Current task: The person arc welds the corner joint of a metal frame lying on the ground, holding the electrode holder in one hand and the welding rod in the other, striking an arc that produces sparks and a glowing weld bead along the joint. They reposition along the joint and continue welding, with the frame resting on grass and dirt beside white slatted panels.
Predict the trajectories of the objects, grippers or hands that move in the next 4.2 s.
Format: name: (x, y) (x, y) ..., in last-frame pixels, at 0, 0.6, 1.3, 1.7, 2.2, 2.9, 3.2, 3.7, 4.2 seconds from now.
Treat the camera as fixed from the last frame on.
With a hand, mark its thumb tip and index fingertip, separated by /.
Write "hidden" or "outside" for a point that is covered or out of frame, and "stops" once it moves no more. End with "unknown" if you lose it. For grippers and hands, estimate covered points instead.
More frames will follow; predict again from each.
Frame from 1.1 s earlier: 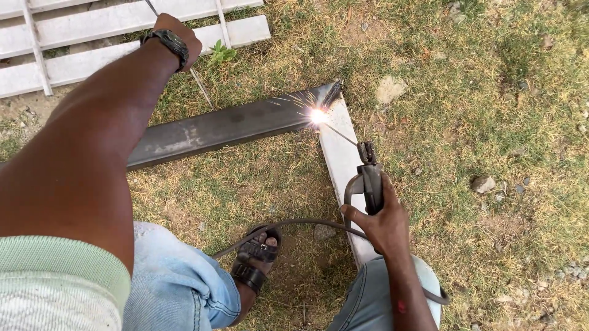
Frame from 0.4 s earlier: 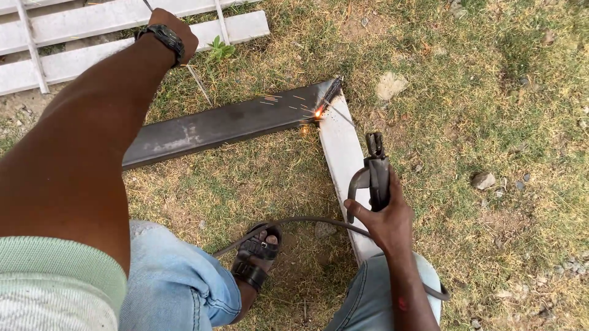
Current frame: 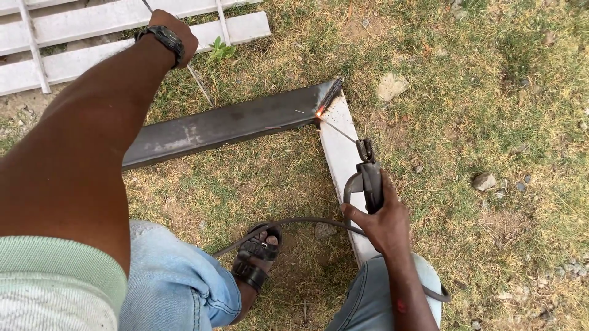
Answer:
black electrode holder with electrode and cable: (370, 180) (367, 181) (368, 180) (367, 181) (369, 179) (367, 180) (367, 181) (396, 178) (447, 130)
thin grey welding rod: (190, 71) (191, 71) (189, 68) (191, 70) (191, 69) (190, 69) (190, 70) (201, 72) (213, 64)
left hand: (172, 53)/(168, 58) (170, 56)/(168, 61) (172, 52)/(168, 57) (175, 52)/(170, 58) (175, 55)/(171, 54) (171, 54)/(167, 58) (172, 53)/(169, 59) (188, 57)/(183, 61) (200, 53)/(188, 49)
right hand: (342, 207)/(388, 175) (340, 209)/(385, 176) (340, 208)/(386, 176) (340, 209)/(385, 176) (341, 206)/(386, 173) (339, 208)/(386, 175) (339, 208)/(384, 175) (366, 201)/(415, 172) (413, 171)/(459, 124)

